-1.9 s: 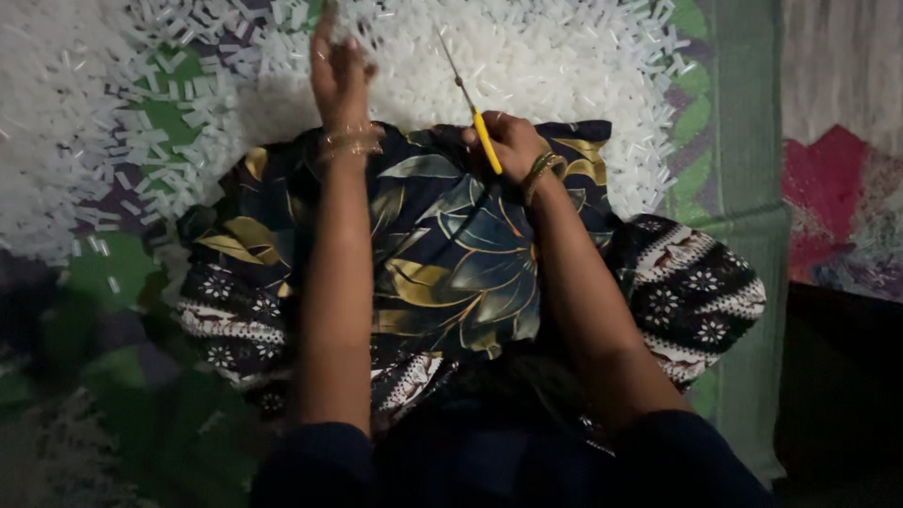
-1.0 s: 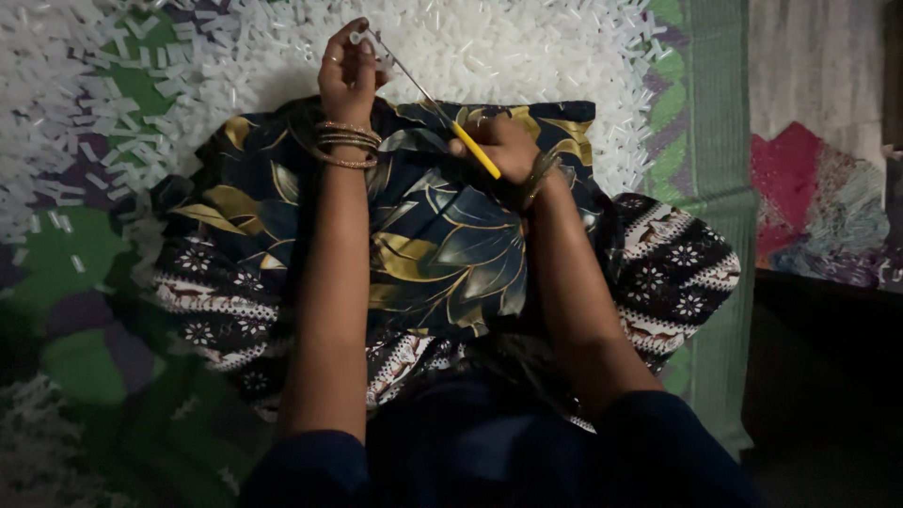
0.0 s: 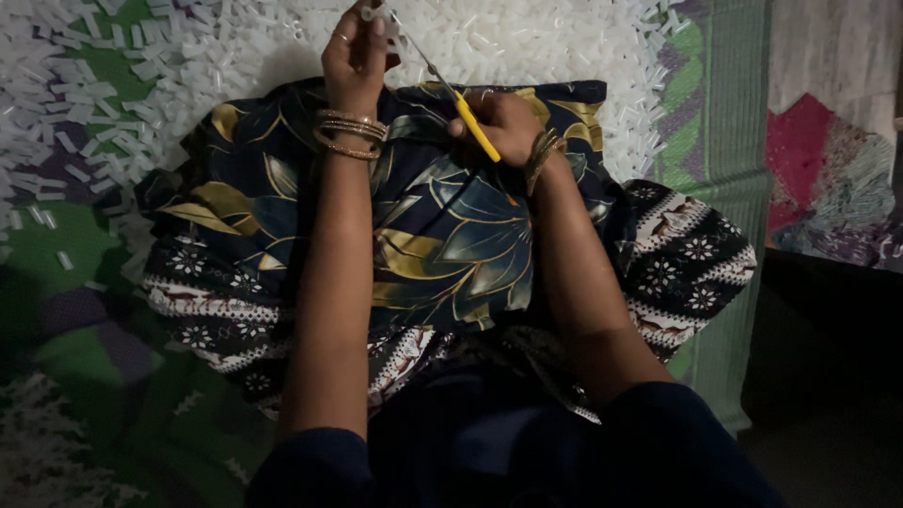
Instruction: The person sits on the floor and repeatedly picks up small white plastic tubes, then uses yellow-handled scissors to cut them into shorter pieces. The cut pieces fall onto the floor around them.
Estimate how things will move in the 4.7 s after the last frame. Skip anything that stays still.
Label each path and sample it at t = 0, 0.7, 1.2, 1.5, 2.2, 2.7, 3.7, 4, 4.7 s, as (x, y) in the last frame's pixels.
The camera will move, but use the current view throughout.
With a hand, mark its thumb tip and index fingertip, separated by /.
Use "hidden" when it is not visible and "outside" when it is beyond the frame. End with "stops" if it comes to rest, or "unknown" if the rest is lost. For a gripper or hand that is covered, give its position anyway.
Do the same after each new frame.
yellow-handled scissors: (450, 89) (450, 87) (453, 84) (457, 83) (475, 53) (467, 48) (462, 93) stops
cluster of white plastic tubes: (381, 21) (386, 24) (396, 29) (393, 25) (449, 60) (443, 72) (408, 43) (410, 48) (416, 45)
left hand: (377, 25)/(377, 3) (383, 29)/(378, 0) (397, 38)/(397, 14) (396, 37)/(395, 11) (462, 81)/(446, 45) (438, 84)/(430, 60) (408, 45)/(399, 36) (409, 45)/(403, 43) (415, 46)/(410, 43)
right hand: (451, 129)/(457, 112) (448, 125)/(459, 107) (451, 120)/(460, 101) (454, 120)/(464, 107) (462, 90)/(462, 74) (455, 91)/(454, 76) (462, 131)/(482, 117) (463, 127)/(482, 114) (463, 116)/(475, 105)

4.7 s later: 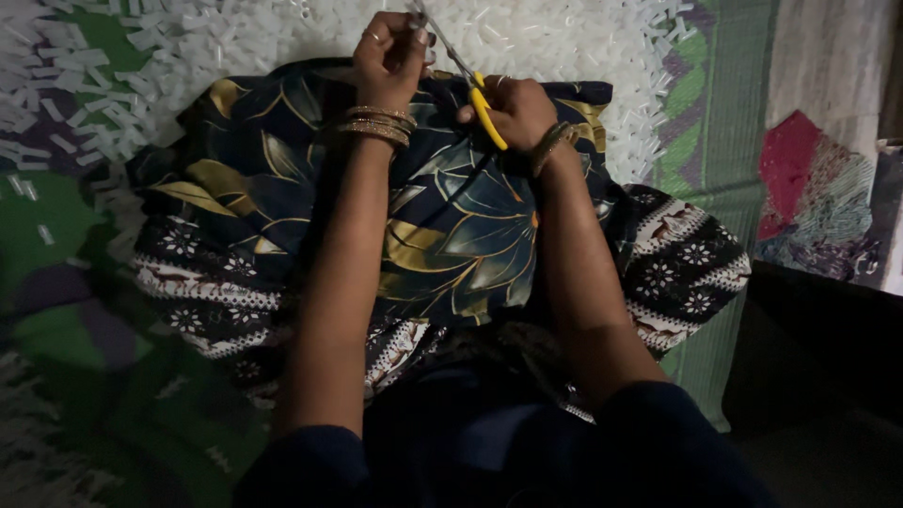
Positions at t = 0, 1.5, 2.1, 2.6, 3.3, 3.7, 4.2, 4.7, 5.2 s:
yellow-handled scissors: (467, 76) (478, 53) (483, 49) (527, 25) (497, 32) (461, 78) (469, 68) stops
cluster of white plastic tubes: hidden hidden hidden (468, 42) (401, 1) outside outside outside (407, 3)
left hand: (421, 31)/(416, 27) outside outside (452, 29)/(453, 29) (413, 11)/outside outside (419, 7)/outside (406, 0)/outside (424, 5)/outside
right hand: (466, 107)/(478, 97) (467, 87)/(482, 87) (471, 84)/(487, 95) (486, 62)/(495, 35) (485, 66)/(480, 70) (473, 111)/(488, 95) (463, 105)/(483, 87) (465, 108)/(485, 89) (467, 104)/(486, 93)

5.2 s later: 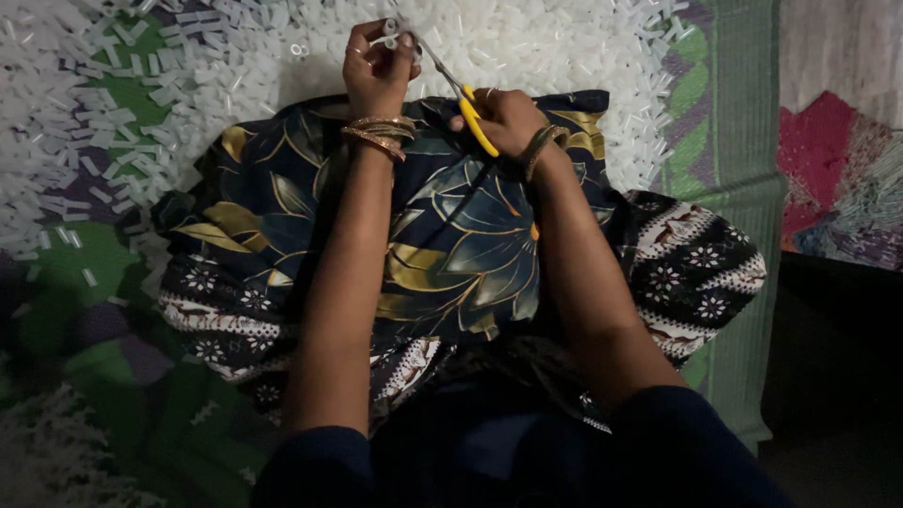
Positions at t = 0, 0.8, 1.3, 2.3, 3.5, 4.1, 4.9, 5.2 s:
yellow-handled scissors: (456, 87) (455, 80) (460, 73) (515, 22) (456, 100) (451, 87) stops
cluster of white plastic tubes: (392, 37) (401, 42) (407, 40) (466, 63) (375, 29) (407, 39) stops
left hand: (407, 37)/(392, 28) (411, 42)/(399, 35) (417, 42)/(409, 35) (447, 80)/(454, 41) (365, 23)/(359, 18) (397, 28)/(392, 26) (409, 40)/(406, 33) (405, 39)/(401, 34)
right hand: (456, 123)/(476, 111) (456, 119)/(472, 96) (461, 109)/(473, 88) (477, 67)/(479, 56) (462, 137)/(472, 134) (450, 119)/(476, 126) (451, 114)/(475, 115) (459, 113)/(477, 115)

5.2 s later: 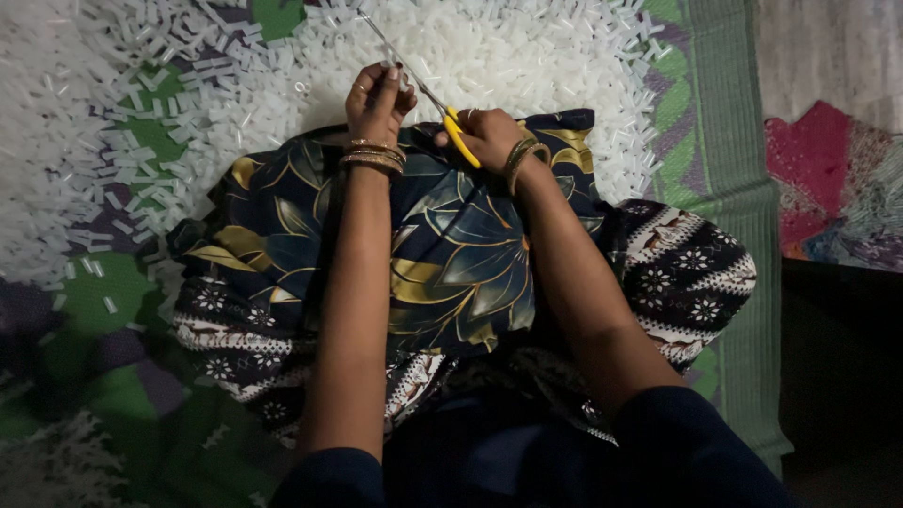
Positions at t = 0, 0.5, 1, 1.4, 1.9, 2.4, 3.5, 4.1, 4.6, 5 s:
yellow-handled scissors: (439, 107) (441, 96) (454, 90) (460, 77) (457, 76) (457, 71) (462, 58) (454, 113) (445, 102) (442, 99)
cluster of white plastic tubes: hidden hidden hidden hidden hidden hidden (417, 65) (363, 46) (389, 50) (389, 46)
left hand: (393, 73)/(390, 69) (412, 81)/(404, 65) (399, 78)/(391, 66) outside/(19, 168) (221, 65)/(179, 11) (289, 27)/outside (415, 73)/(402, 41) (347, 31)/(339, 14) (389, 46)/(378, 15) (394, 49)/(380, 17)
right hand: (447, 135)/(465, 136) (443, 131)/(463, 127) (457, 121)/(465, 117) (460, 115)/(470, 111) (462, 117)/(474, 112) (451, 110)/(463, 106) (446, 99)/(443, 98) (461, 134)/(471, 156) (447, 130)/(458, 141) (446, 128)/(460, 137)

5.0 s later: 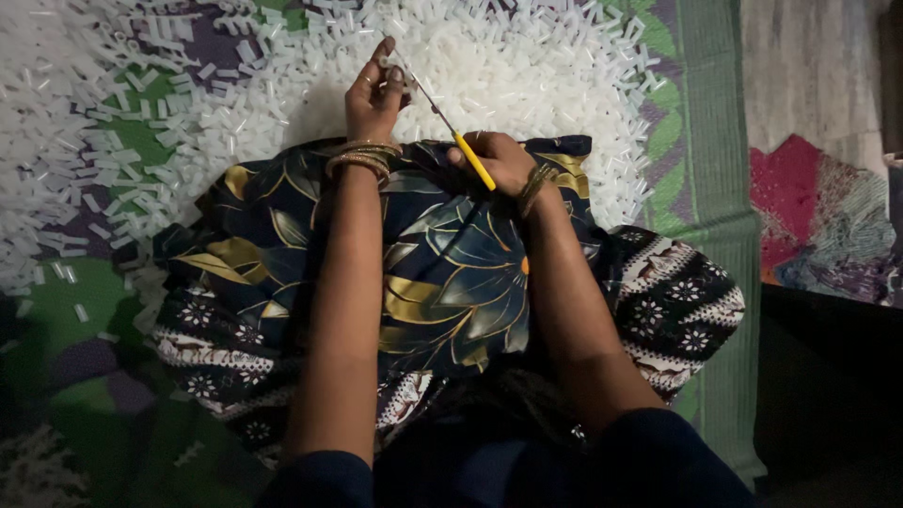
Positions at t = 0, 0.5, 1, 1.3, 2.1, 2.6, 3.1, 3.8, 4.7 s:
yellow-handled scissors: (447, 124) (449, 127) (450, 122) (449, 120) (451, 117) (452, 120) (468, 103) (489, 92) (451, 131)
cluster of white plastic tubes: (395, 68) (395, 69) (404, 74) (405, 75) (407, 75) (409, 80) (424, 90) (462, 115) (369, 69)
left hand: (400, 71)/(388, 40) (401, 71)/(391, 42) (408, 75)/(403, 55) (405, 77)/(403, 57) (407, 78)/(403, 56) (415, 86)/(411, 66) (433, 98)/(426, 77) (455, 121)/(457, 113) (368, 62)/(364, 58)
right hand: (451, 154)/(462, 162) (450, 159)/(465, 162) (449, 156)/(463, 151) (448, 155)/(464, 145) (451, 153)/(465, 151) (452, 152)/(467, 149) (449, 150)/(466, 134) (469, 128)/(469, 122) (454, 172)/(464, 158)

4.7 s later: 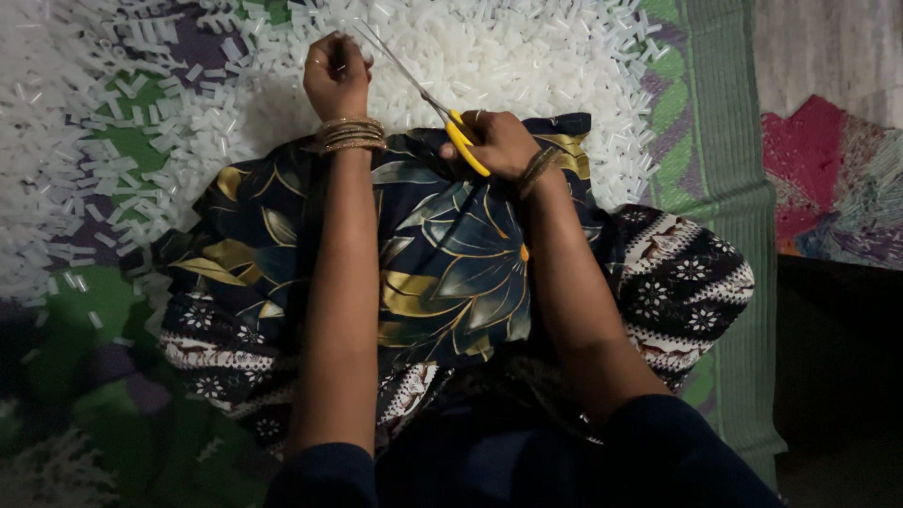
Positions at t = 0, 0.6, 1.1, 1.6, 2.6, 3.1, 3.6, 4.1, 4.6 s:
yellow-handled scissors: (439, 110) (446, 102) (442, 97) (445, 95) (472, 78) (464, 75) (459, 78) (465, 65) (493, 51)
cluster of white plastic tubes: (353, 49) (394, 51) (396, 51) (405, 54) (358, 85) hidden hidden hidden hidden
cluster of white plastic tubes: hidden hidden hidden hidden hidden hidden hidden outside (436, 75)
left hand: (351, 42)/(346, 38) (399, 55)/(392, 52) (397, 51)/(396, 50) (409, 58)/(399, 52) (343, 70)/(346, 62) (206, 35)/(194, 12) (247, 36)/(227, 1) (306, 3)/outside (443, 91)/(432, 49)
right hand: (444, 153)/(455, 138) (444, 143)/(462, 128) (444, 135)/(454, 128) (445, 131)/(456, 125) (466, 99)/(463, 114) (455, 101)/(460, 109) (454, 110)/(457, 116) (449, 100)/(450, 97) (456, 97)/(464, 81)

